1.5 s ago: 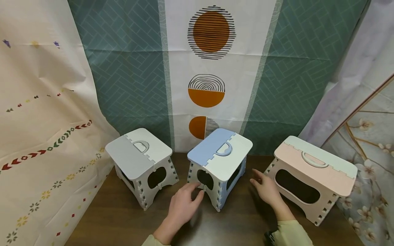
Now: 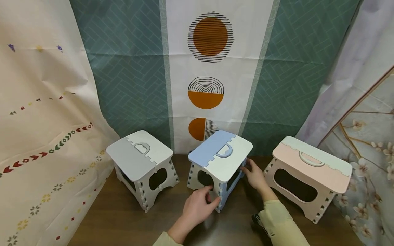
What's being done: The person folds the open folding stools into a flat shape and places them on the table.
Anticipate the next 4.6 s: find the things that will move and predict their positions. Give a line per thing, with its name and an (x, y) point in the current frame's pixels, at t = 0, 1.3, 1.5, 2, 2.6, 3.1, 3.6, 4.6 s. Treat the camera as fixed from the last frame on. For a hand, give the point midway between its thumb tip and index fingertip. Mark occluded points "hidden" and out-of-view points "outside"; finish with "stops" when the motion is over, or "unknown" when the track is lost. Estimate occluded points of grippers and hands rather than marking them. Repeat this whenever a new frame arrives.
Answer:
blue and white folding stool: (219, 168) (224, 171) (226, 173) (228, 174) (229, 175) (228, 175) (224, 173) (224, 174)
left hand: (216, 194) (212, 200) (212, 200) (208, 194) (204, 189) (201, 189) (199, 195) (198, 193)
right hand: (242, 163) (249, 175) (250, 179) (249, 188) (248, 196) (247, 200) (243, 200) (241, 201)

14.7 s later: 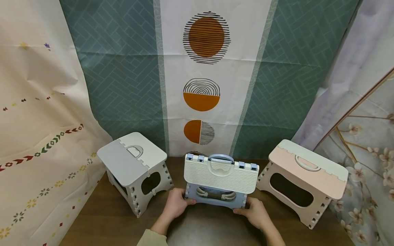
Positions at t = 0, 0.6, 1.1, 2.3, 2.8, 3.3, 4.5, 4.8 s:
left hand: (193, 201) (192, 200) (192, 199) (191, 199) (189, 192) (191, 194) (190, 199) (190, 198)
right hand: (233, 208) (234, 208) (235, 208) (239, 209) (241, 206) (239, 203) stops

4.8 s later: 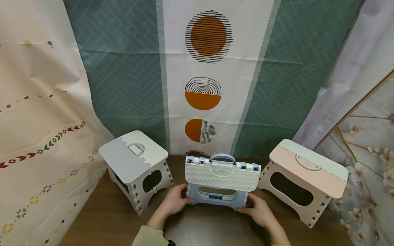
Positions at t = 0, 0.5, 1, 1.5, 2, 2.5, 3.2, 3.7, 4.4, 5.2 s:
blue and white folding stool: (220, 183) (219, 181) (220, 181) (218, 178) (219, 169) (220, 173) (215, 184) (212, 189) (212, 186) (213, 184)
left hand: (191, 196) (192, 197) (193, 196) (192, 196) (193, 194) (193, 196) (193, 208) (191, 214) (191, 210) (194, 207)
right hand: (237, 204) (237, 203) (236, 203) (238, 204) (243, 194) (242, 199) (236, 209) (234, 212) (233, 209) (234, 207)

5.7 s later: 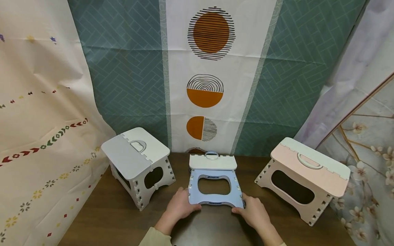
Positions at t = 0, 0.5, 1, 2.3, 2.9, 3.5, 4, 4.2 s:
left hand: (195, 202) (195, 202) (195, 201) (192, 187) (194, 188) (196, 188) (198, 189) (199, 190)
right hand: (235, 202) (235, 201) (235, 201) (248, 202) (268, 206) (301, 212) (322, 216) (320, 210)

